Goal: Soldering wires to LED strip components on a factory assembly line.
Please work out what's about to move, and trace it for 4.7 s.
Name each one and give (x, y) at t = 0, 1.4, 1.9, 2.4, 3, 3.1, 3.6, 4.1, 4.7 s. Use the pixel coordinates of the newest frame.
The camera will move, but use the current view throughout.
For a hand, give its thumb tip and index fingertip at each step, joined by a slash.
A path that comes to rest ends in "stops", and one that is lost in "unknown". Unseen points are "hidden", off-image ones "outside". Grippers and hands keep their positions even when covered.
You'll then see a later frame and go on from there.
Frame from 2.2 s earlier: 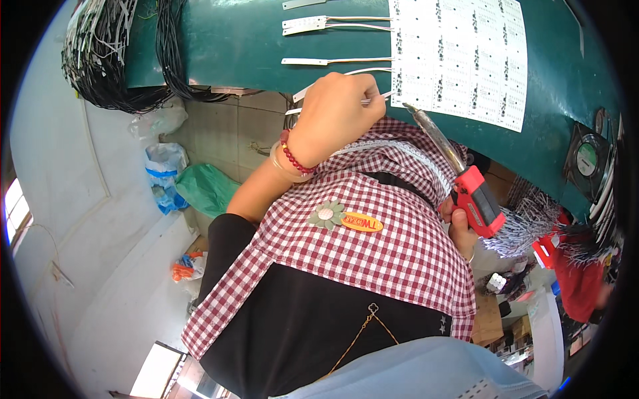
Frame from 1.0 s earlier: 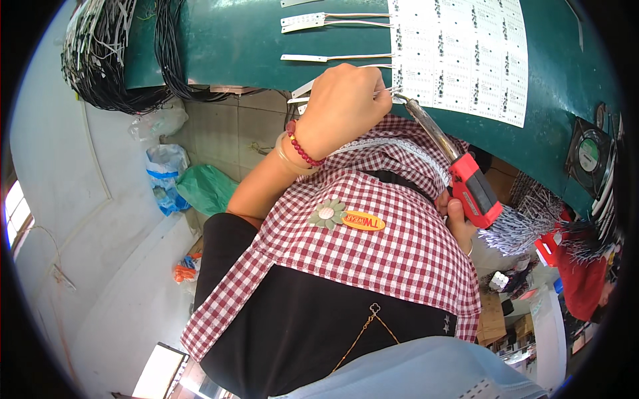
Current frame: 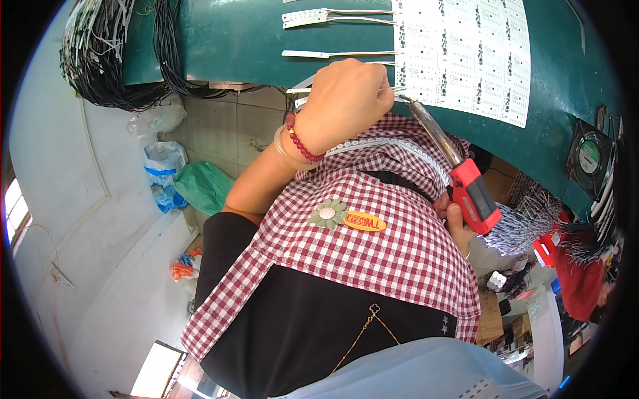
red soldering gun: (472, 193) (492, 202) (486, 201) (482, 198) (478, 203) (479, 204) (497, 201) (492, 177) (490, 180)
small white LED strip with wires: hidden (329, 90) (329, 89) (329, 88) (328, 89) (329, 89) (315, 102) stops
small white LED strip with wires: hidden hidden hidden (323, 76) (324, 77) (325, 77) (324, 65) (323, 54) (326, 55)
left hand: (383, 90)/(374, 88) (405, 103)/(406, 101) (406, 99)/(407, 101) (407, 95)/(400, 94) (408, 95)/(400, 95) (408, 94)/(400, 95) (409, 81)/(403, 78) (415, 63)/(400, 64) (413, 64)/(400, 66)
right hand: (446, 204)/(440, 204) (476, 216)/(473, 185) (467, 214)/(464, 184) (462, 210)/(455, 194) (453, 212)/(452, 190) (455, 212)/(455, 189) (476, 212)/(474, 179) (468, 187)/(467, 165) (465, 190)/(459, 183)

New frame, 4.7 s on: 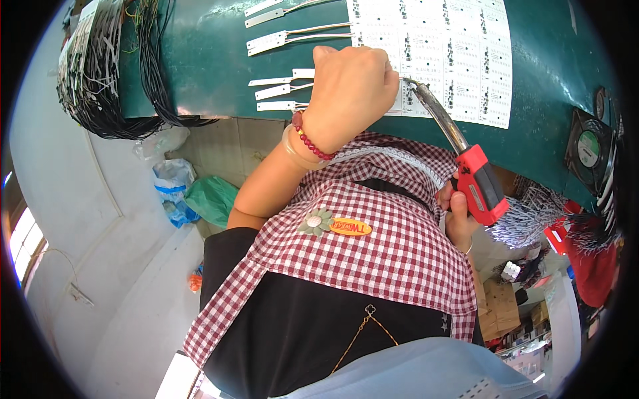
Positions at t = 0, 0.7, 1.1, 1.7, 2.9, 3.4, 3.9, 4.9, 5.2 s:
red soldering gun: (480, 182) (506, 182) (511, 183) (533, 197) (540, 195) (505, 172) (487, 167) (478, 166) (472, 164)
small white LED strip with wires: (304, 74) (304, 73) (295, 95) (243, 101) stops
left hand: (388, 73)/(376, 77) (390, 75)/(377, 81) (372, 91)/(366, 94) outside unknown
right hand: (455, 194)/(450, 186) (488, 194)/(483, 162) (491, 192)/(486, 163) (519, 204)/(513, 172) (525, 204)/(517, 169) (488, 187)/(477, 157) (466, 179)/(460, 153) (448, 175)/(453, 153) (442, 175)/(446, 157)

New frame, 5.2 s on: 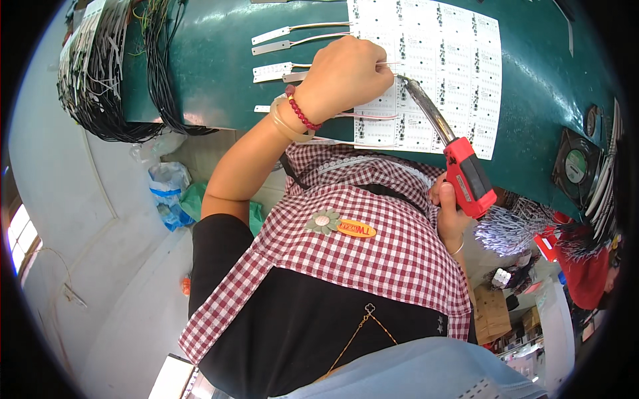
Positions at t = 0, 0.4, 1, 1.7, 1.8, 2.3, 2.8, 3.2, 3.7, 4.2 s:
red soldering gun: (467, 175) (468, 174) (487, 183) (471, 197) (468, 195) (467, 196) (462, 190) (465, 193) (478, 199) (501, 174)
small white LED strip with wires: (295, 77) (295, 77) (308, 74) (308, 74) (308, 74) (308, 74) (308, 74) (308, 74) (308, 74) hidden
small white LED strip with wires: hidden hidden hidden (301, 108) (303, 108) (301, 110) (300, 118) (302, 112) (303, 110) (323, 119)
left hand: (380, 70)/(372, 75) (379, 71)/(373, 74) (361, 59)/(358, 53) (382, 95)/(374, 91) (381, 94)/(375, 90) (386, 95)/(373, 92) (389, 93)/(369, 94) (389, 93)/(370, 92) (390, 95)/(371, 94) (364, 26)/(368, 27)
right hand: (440, 184)/(443, 168) (443, 184)/(447, 167) (463, 190)/(462, 168) (448, 205)/(442, 202) (444, 204)/(438, 205) (443, 203)/(437, 204) (436, 200)/(433, 193) (440, 204)/(435, 199) (454, 209)/(453, 182) (480, 184)/(475, 161)

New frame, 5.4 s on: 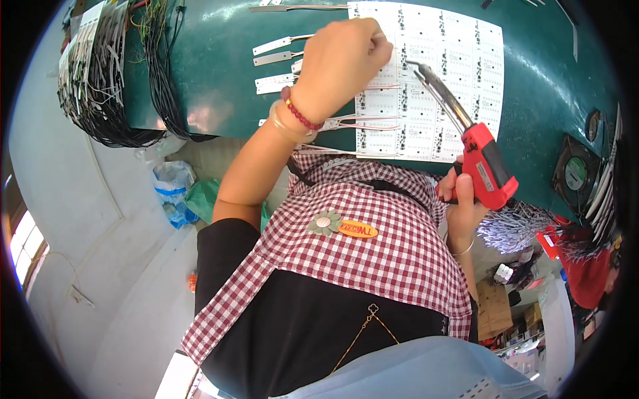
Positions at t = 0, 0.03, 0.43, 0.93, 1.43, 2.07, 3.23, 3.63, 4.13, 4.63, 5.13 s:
red soldering gun: (486, 163) (488, 158) (485, 139) (487, 140) (488, 145) (487, 147) (478, 168) (483, 170) (475, 167) stops
small white LED strip with wires: (298, 66) (296, 63) (301, 58) (304, 59) (304, 61) (305, 58) (307, 39) stops
left hand: (385, 50)/(373, 47) (385, 45)/(372, 43) (383, 43)/(372, 41) (384, 44)/(374, 42) (385, 45)/(374, 43) (384, 44)/(374, 42) (379, 71)/(371, 70) (382, 71)/(378, 71) (380, 68)/(369, 72) stops
right hand: (462, 175)/(459, 156) (462, 170)/(460, 151) (462, 152)/(459, 143) (464, 152)/(461, 141) (465, 157)/(462, 144) (463, 159)/(459, 146) (455, 179)/(455, 159) (460, 181)/(458, 159) (452, 178)/(452, 160) (450, 180)/(448, 165) (452, 182)/(449, 167)

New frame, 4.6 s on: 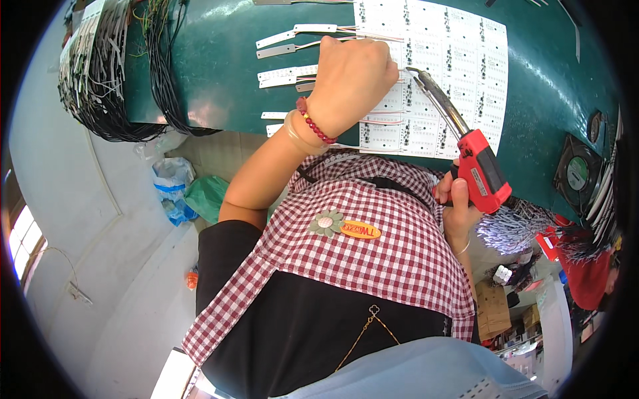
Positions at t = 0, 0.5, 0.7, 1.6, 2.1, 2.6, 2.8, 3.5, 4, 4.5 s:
red soldering gun: (481, 169) (480, 170) (498, 175) (520, 169) (535, 175) (533, 169) (519, 144) (494, 136) (495, 140) (536, 152)
small white LED strip with wires: hidden hidden hidden hidden hidden hidden (290, 25) (303, 28) (305, 35) (298, 46)
left hand: (385, 64)/(375, 66) (388, 65)/(376, 68) (387, 65)/(376, 68) outside outside (394, 4)/(385, 3) (384, 23)/(374, 21) (390, 42)/(381, 47) (390, 42)/(381, 48) (389, 36)/(381, 35)
right hand: (456, 178)/(454, 163) (458, 180)/(455, 164) (477, 182)/(471, 159) (513, 187)/(495, 152) (528, 191)/(512, 156) (525, 185)/(508, 149) (507, 159)/(490, 133) (471, 150)/(465, 143) (471, 154)/(464, 144) (522, 161)/(508, 138)

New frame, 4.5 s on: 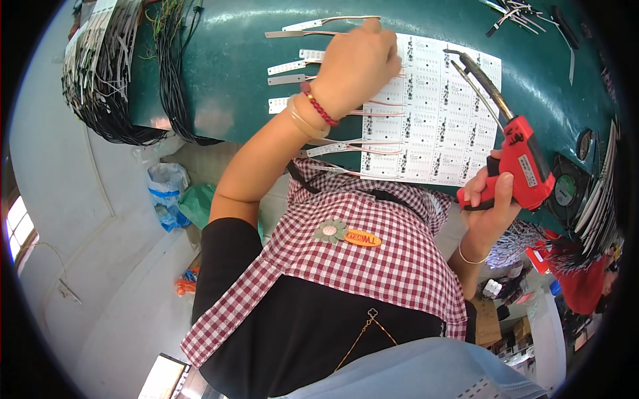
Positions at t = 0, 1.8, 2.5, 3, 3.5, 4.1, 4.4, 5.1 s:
red soldering gun: (523, 162) (500, 127) (506, 135) (494, 126) (530, 145) (532, 197) (536, 210) (537, 210)
small white LED strip with wires: (303, 25) hidden (317, 42) (317, 38) (315, 34) hidden hidden hidden
bunch of black-wired strips: (516, 16) (516, 16) (516, 16) (516, 16) (516, 16) (516, 16) (574, 75) (560, 48)
right hand: (510, 171)/(497, 150) (481, 141)/(473, 133) (484, 145)/(476, 136) (473, 138)/(465, 148) (524, 157)/(502, 135) (529, 205)/(516, 184) (530, 216)/(519, 196) unknown

